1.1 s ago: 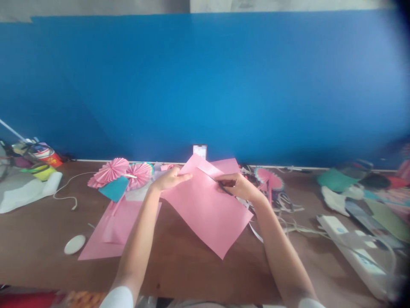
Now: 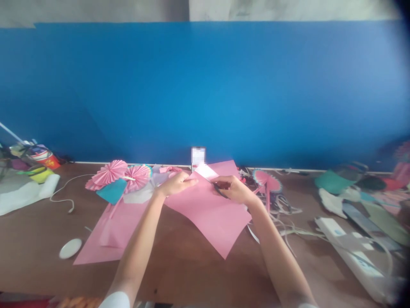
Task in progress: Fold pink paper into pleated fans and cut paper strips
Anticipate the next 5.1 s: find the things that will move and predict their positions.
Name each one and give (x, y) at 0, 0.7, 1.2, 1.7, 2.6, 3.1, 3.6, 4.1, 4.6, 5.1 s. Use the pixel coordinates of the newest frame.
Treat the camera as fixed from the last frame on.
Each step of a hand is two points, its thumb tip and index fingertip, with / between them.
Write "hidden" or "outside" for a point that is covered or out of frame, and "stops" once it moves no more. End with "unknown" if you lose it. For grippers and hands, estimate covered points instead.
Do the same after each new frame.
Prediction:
large pink paper sheet: (208, 210) (174, 208) (135, 180) (132, 183) stops
black-handled scissors: (218, 185) (220, 184) (214, 189) (220, 178) (226, 179) (218, 188) (217, 193) (218, 198) stops
long pink paper strip: hidden (222, 196) (214, 195) (214, 195) (211, 191) (187, 168) (188, 173) (198, 169) (210, 162) (211, 164)
left hand: (197, 183)/(182, 183) (160, 177)/(156, 180) (104, 175)/(102, 175) (174, 168)/(176, 164) (207, 191)/(204, 196) (185, 169)/(182, 174) (191, 177)/(194, 177) (197, 178)/(192, 179) (205, 185)/(205, 177) (207, 178)/(207, 176)
right hand: (213, 192)/(208, 184) (217, 187)/(212, 183) (212, 193)/(206, 188) (219, 183)/(217, 178) (223, 180)/(223, 175) (220, 192)/(218, 185) (222, 192)/(221, 193) (203, 169)/(205, 171) (210, 162)/(213, 156) (203, 168)/(203, 166)

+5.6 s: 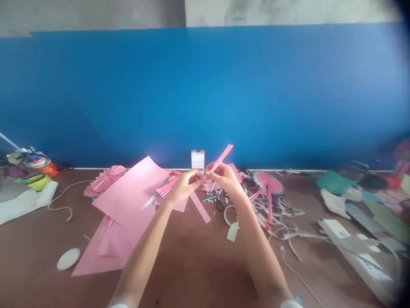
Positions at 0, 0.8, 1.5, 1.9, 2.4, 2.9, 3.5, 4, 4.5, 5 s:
long pink paper strip: (211, 169) (212, 172) (214, 171) (210, 175) (208, 172) (205, 180) (206, 175) (209, 176) (208, 178) (210, 185)
left hand: (207, 179)/(205, 182) (206, 185)/(210, 179) (207, 184)/(209, 179) (209, 183)/(211, 180) (209, 177)/(210, 179) (208, 183)/(211, 184) (209, 179)/(211, 185) (211, 182)/(214, 187) (210, 182)/(211, 193) (213, 186)/(211, 199)
right hand: (205, 173)/(208, 169) (214, 164)/(213, 163) (219, 160)/(219, 164) (212, 163)/(216, 167) (209, 169)/(210, 167) (207, 173)/(210, 171) (205, 172)/(206, 174) (205, 179)/(210, 184) (204, 182)/(208, 184) (210, 177)/(217, 183)

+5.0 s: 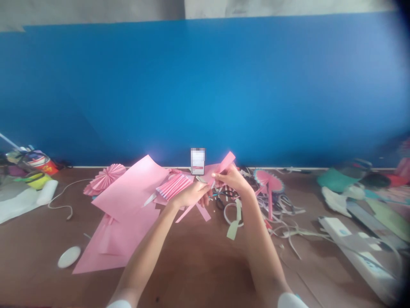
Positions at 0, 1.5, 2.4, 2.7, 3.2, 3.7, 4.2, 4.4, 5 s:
long pink paper strip: (210, 183) (210, 188) (207, 186) (208, 190) (207, 190) (207, 181) (207, 174) stops
left hand: (213, 184)/(211, 197) (214, 190)/(210, 202) (212, 185)/(212, 194) (213, 188)/(212, 198) (212, 189)/(211, 199) (210, 185)/(214, 182) (207, 175)/(208, 182) (207, 176)/(209, 181) (208, 176)/(208, 185)
right hand: (210, 175)/(217, 181) (217, 177)/(216, 183) (209, 179)/(210, 184) (212, 173)/(213, 180) (217, 164)/(217, 176) (212, 171)/(212, 172) (209, 172)/(208, 172) stops

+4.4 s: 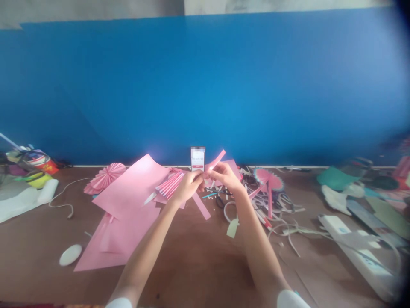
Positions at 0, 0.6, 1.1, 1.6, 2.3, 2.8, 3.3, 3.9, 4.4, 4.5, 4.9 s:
left hand: (207, 174)/(208, 180) (207, 175)/(207, 183) (207, 175)/(208, 184) (207, 175)/(205, 185) (207, 177)/(205, 186) (205, 179)/(205, 183) (206, 179)/(207, 184) (208, 181)/(207, 189) stops
right hand: (207, 172)/(208, 172) (208, 170)/(209, 173) (206, 170)/(210, 177) (211, 164)/(212, 175) (221, 157)/(220, 165) (206, 170)/(208, 173) (202, 177)/(203, 179) (215, 161)/(212, 172) (230, 153)/(225, 164) (231, 153)/(227, 163) (227, 154)/(218, 160)

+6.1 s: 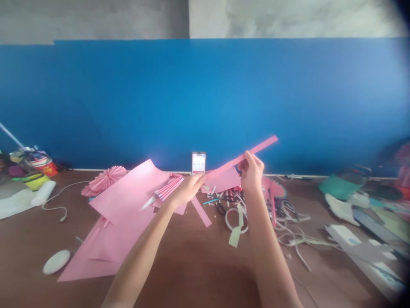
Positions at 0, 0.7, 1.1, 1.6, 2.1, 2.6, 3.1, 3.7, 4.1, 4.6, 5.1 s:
long pink paper strip: (234, 162) (229, 156) (221, 156) (215, 163) (202, 174) (195, 183) (194, 185) (205, 173) (209, 169) (208, 174) (210, 174)
left hand: (206, 176)/(203, 186) (203, 176)/(202, 174) (205, 177)/(208, 178) (207, 179)/(209, 180) (202, 170)/(205, 174) (203, 169)/(205, 172) (203, 170)/(204, 173) (210, 175)/(212, 180) (211, 176)/(213, 181) (212, 179)/(217, 179) (214, 184)/(220, 184)
right hand: (245, 151)/(247, 163) (235, 152)/(231, 159) (213, 159)/(212, 166) (216, 157)/(210, 159) (204, 170)/(195, 164) (205, 171)/(192, 165) (205, 174)/(189, 167) (213, 164)/(203, 159) (216, 159)/(213, 150) (214, 164)/(213, 158) (217, 163)/(215, 156)

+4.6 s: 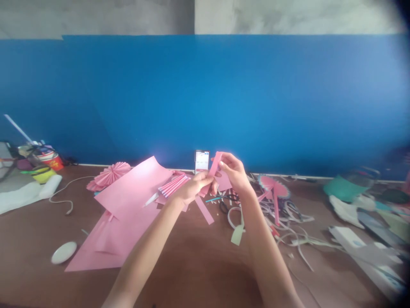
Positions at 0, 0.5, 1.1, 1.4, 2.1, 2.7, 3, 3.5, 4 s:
long pink paper strip: (212, 172) (214, 172) (217, 170) (217, 169) (219, 170) (220, 172) (220, 172) (221, 173) (215, 169)
left hand: (216, 177)/(221, 177) (219, 181)/(224, 182) (217, 183)/(222, 182) (217, 181)/(221, 181) (217, 183)/(222, 183) (219, 184)/(223, 185) (220, 184)/(224, 186) (220, 185)/(223, 189) (218, 180)/(218, 185)
right hand: (219, 162)/(217, 155) (222, 161)/(220, 153) (224, 159)/(221, 156) (229, 156)/(219, 156) (228, 157)/(221, 157) (228, 155)/(224, 154) (227, 155)/(226, 152) (228, 156)/(227, 152) (219, 160)/(212, 164)

